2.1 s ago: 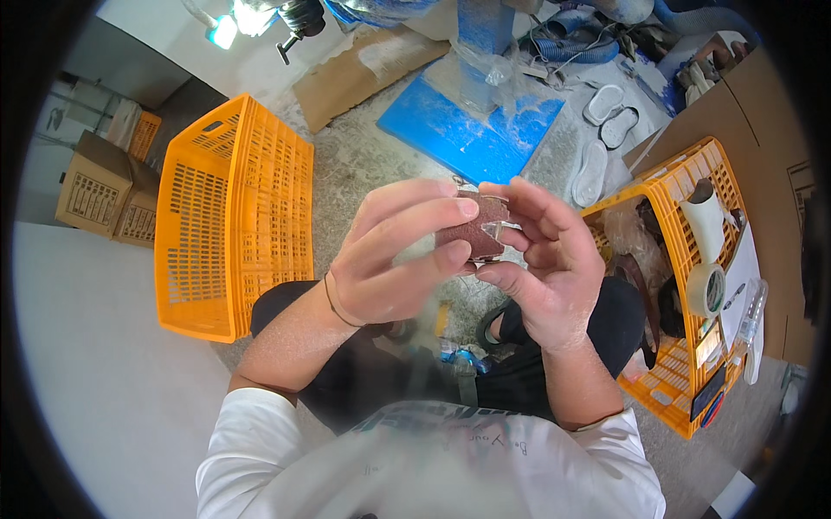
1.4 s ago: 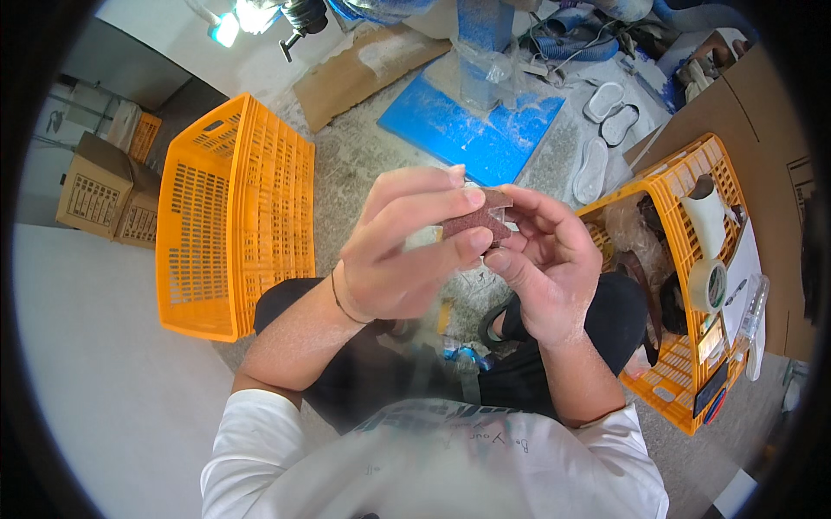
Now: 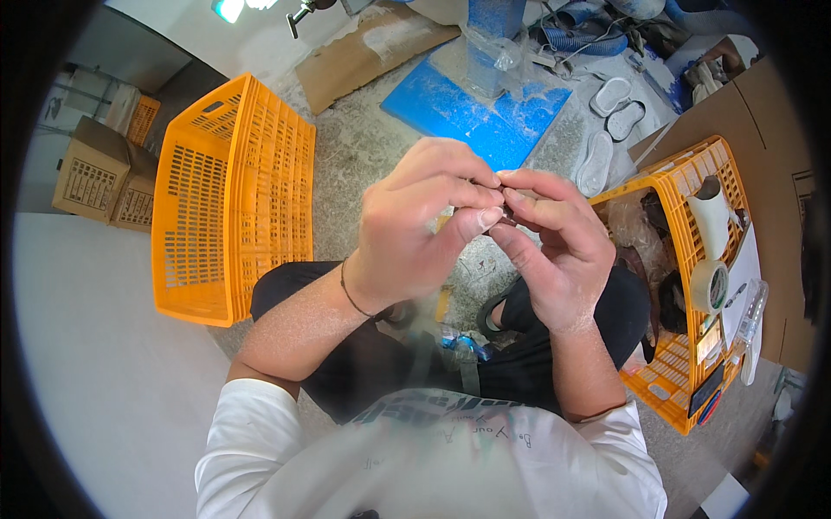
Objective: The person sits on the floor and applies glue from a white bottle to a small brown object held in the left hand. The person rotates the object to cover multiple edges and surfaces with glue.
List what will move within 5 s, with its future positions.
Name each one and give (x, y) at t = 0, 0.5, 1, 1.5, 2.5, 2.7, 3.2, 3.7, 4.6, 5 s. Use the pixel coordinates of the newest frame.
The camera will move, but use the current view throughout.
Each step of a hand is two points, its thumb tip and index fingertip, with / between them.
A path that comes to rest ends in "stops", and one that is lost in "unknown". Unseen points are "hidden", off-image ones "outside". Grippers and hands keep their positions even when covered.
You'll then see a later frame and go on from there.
small sanding drum wrapped in brown sandpaper: (496, 208) (482, 203) (495, 202) (495, 199) (513, 240) (508, 244) (502, 216) (507, 214) (502, 215) (513, 251)
left hand: (491, 209)/(488, 203) (501, 203)/(492, 184) (498, 239)/(511, 160) (508, 216)/(504, 171) (530, 256)/(517, 196) (530, 266)/(507, 207) (512, 239)/(520, 186) (515, 231)/(518, 193) (505, 242)/(514, 200) (487, 277)/(512, 274)
right hand: (497, 226)/(500, 198) (502, 214)/(507, 192) (520, 203)/(523, 182) (517, 197)/(517, 182) (543, 264)/(558, 225) (541, 269)/(552, 229) (520, 239)/(538, 214) (521, 232)/(535, 211) (517, 239)/(526, 214) (503, 283)/(580, 244)

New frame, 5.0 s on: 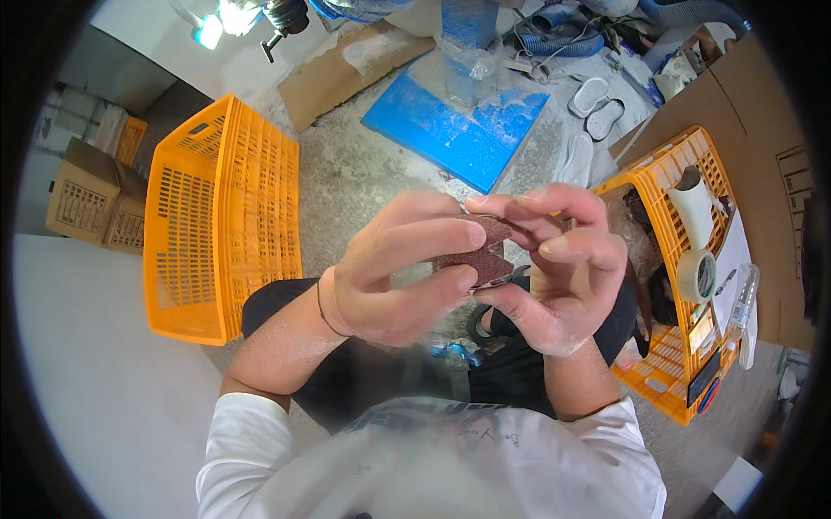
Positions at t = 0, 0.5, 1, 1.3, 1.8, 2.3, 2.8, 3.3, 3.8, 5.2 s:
small sanding drum wrapped in brown sandpaper: (479, 256) (474, 236) (462, 208) (459, 201) (463, 202) (441, 179) (440, 182) (478, 199) (488, 234) (445, 304)
small white glue bottle with tethered cap: hidden hidden (719, 204) (719, 204) (719, 204) (719, 204) (719, 204) (706, 197) (606, 150) (466, 258)
left hand: (458, 283)/(476, 277) (454, 263)/(463, 236) (406, 192)/(438, 172) (400, 181)/(448, 169) (416, 182)/(468, 175) (394, 171)/(425, 154) (410, 181)/(416, 153) (464, 202)/(466, 179) (490, 242)/(504, 228) (441, 310)/(452, 294)
right hand: (474, 287)/(542, 244) (470, 279)/(515, 209) (462, 257)/(511, 177) (472, 243)/(508, 172) (480, 223)/(507, 173) (463, 203)/(485, 166) (727, 226)/(731, 221) (713, 209)/(717, 210) (645, 170)/(644, 162) (494, 248)/(515, 249)

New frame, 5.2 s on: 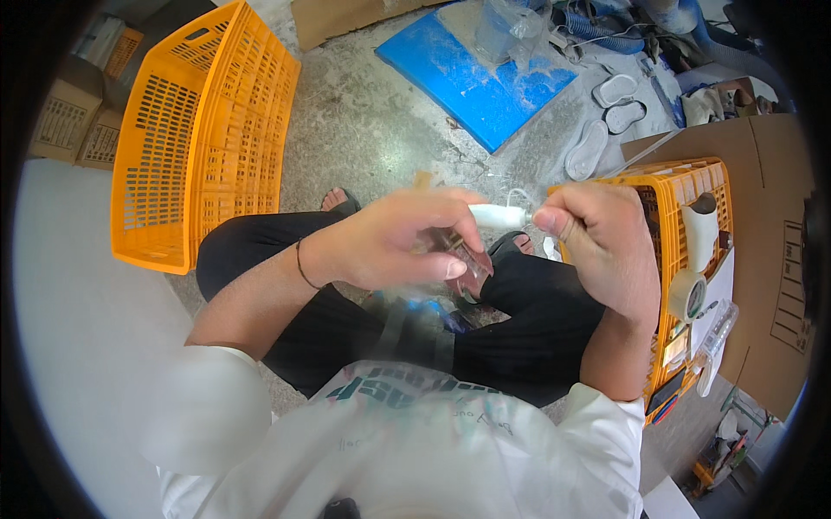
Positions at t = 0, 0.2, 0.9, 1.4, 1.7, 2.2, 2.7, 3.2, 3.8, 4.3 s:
small sanding drum wrapped in brown sandpaper: (465, 265) (456, 256) (436, 301) (433, 298) (413, 309) (406, 305) (421, 297) (465, 301) (460, 197) (451, 184)
small white glue bottle with tethered cap: (496, 217) (491, 212) (492, 246) (489, 247) (481, 240) (474, 226) (482, 210) (518, 232) (624, 219) (554, 211)
left hand: (459, 271)/(474, 255) (463, 270)/(471, 245) (426, 290)/(458, 275) (428, 299)/(458, 284) (393, 298)/(434, 281) (384, 290)/(432, 269) (389, 274)/(437, 255) (439, 296)/(477, 274) (452, 220)/(471, 175) (448, 214)/(464, 171)
right hand: (535, 215)/(552, 221) (531, 204)/(547, 227) (537, 267)/(563, 241) (524, 267)/(561, 254) (545, 203)/(551, 196) (583, 167)/(547, 178) (569, 168)/(532, 123) (537, 271)/(494, 203) (633, 268)/(634, 176) (528, 235)/(550, 187)

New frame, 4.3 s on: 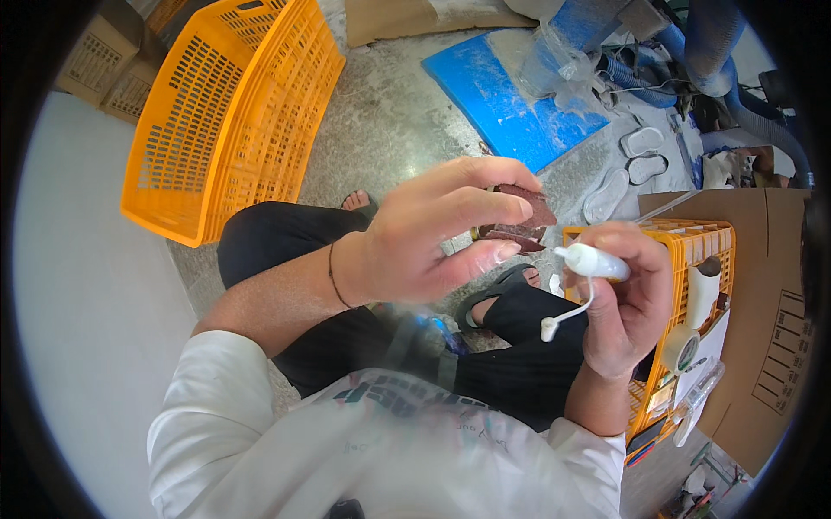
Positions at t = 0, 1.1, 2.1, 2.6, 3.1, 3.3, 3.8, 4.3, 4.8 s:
small sanding drum wrapped in brown sandpaper: (514, 222) (537, 236) (529, 242) (527, 237) (526, 243) (520, 235) (511, 230) (509, 235) (507, 238)
small white glue bottle with tethered cap: (595, 262) (623, 304) (605, 310) (601, 305) (622, 301) (647, 292) (572, 264) (564, 262) (558, 263)
left hand: (504, 249)/(531, 213) (530, 294)/(551, 189) (518, 276)/(554, 215) (515, 271)/(551, 209) (512, 269)/(547, 216) (509, 261)/(539, 206) (502, 261)/(525, 204) (501, 256)/(530, 210) (505, 261)/(530, 216)
right hand: (571, 280)/(597, 241) (543, 272)/(592, 278) (527, 276)/(583, 280) (531, 265)/(581, 281) (542, 281)/(595, 277) (568, 283)/(618, 271) (558, 277)/(579, 242) (552, 273)/(570, 241) (550, 273)/(565, 245)

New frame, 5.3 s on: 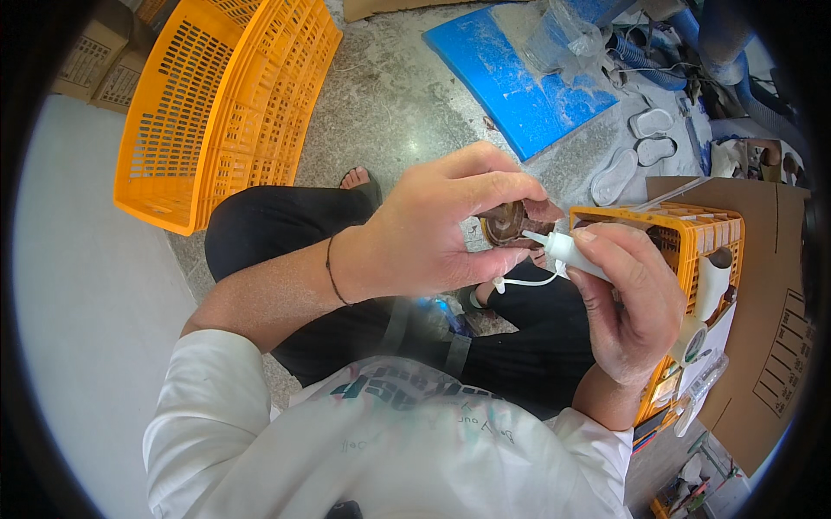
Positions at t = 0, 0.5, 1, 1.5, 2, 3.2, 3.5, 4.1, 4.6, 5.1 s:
small sanding drum wrapped in brown sandpaper: (518, 222) (516, 221) (516, 221) (519, 222) (521, 215) (541, 220) (544, 220) (546, 224) (546, 249) (539, 217)
small white glue bottle with tethered cap: (574, 253) (565, 253) (564, 252) (577, 256) (600, 256) (615, 249) (616, 246) (614, 257) (620, 292) (611, 243)
left hand: (515, 250)/(545, 199) (512, 245)/(545, 198) (509, 242)/(547, 193) (512, 245)/(546, 196) (506, 242)/(540, 181) (516, 247)/(548, 187) (514, 245)/(552, 192) (513, 250)/(552, 200) (509, 269)/(561, 228) (512, 238)/(547, 194)
right hand: (566, 265)/(584, 236) (565, 272)/(577, 240) (563, 273)/(575, 242) (578, 271)/(594, 242) (597, 271)/(622, 239) (543, 245)/(589, 254) (542, 247)/(588, 249) (538, 256)/(590, 258) (529, 285)/(595, 285) (534, 249)/(585, 243)

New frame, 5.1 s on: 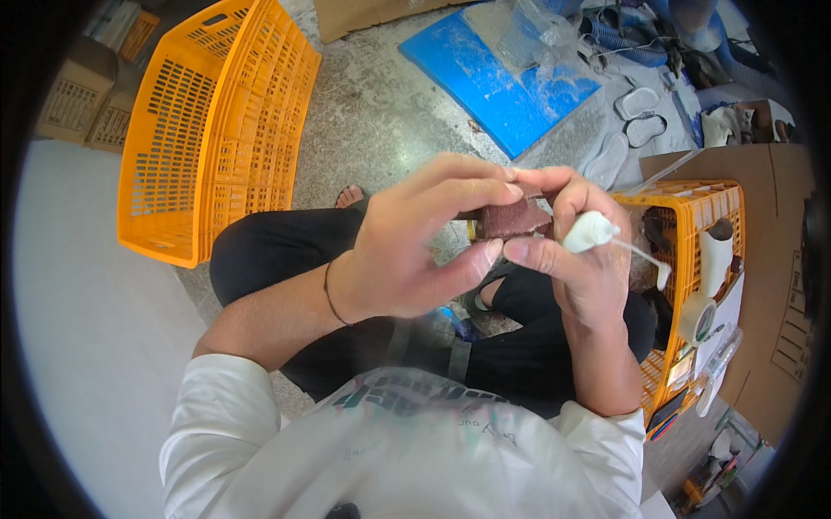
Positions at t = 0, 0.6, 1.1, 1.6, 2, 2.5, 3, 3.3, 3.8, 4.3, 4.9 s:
small sanding drum wrapped in brown sandpaper: (510, 215) (488, 181) (512, 186) (528, 243) (533, 244) (530, 241) (520, 212) (525, 219) (526, 221) (534, 232) (529, 225)
small white glue bottle with tethered cap: (588, 232) (554, 162) (586, 188) (612, 273) (616, 271) (612, 268) (597, 228) (601, 250) (607, 271) (610, 287) (610, 270)
left hand: (486, 240)/(512, 192) (483, 189)/(494, 154) (495, 207)/(513, 165) (487, 263)/(534, 223) (491, 264)/(542, 220) (488, 262)/(537, 219) (492, 236)/(521, 187) (494, 244)/(523, 190) (485, 248)/(526, 202) (484, 254)/(533, 211) (486, 246)/(537, 203)
right hand: (509, 248)/(562, 236) (501, 190)/(500, 163) (519, 210)/(518, 167) (516, 280)/(588, 265) (523, 276)/(589, 265) (526, 274)/(585, 262) (513, 244)/(573, 231) (512, 257)/(579, 243) (516, 258)/(579, 260) (520, 274)/(581, 269) (523, 257)/(583, 263)

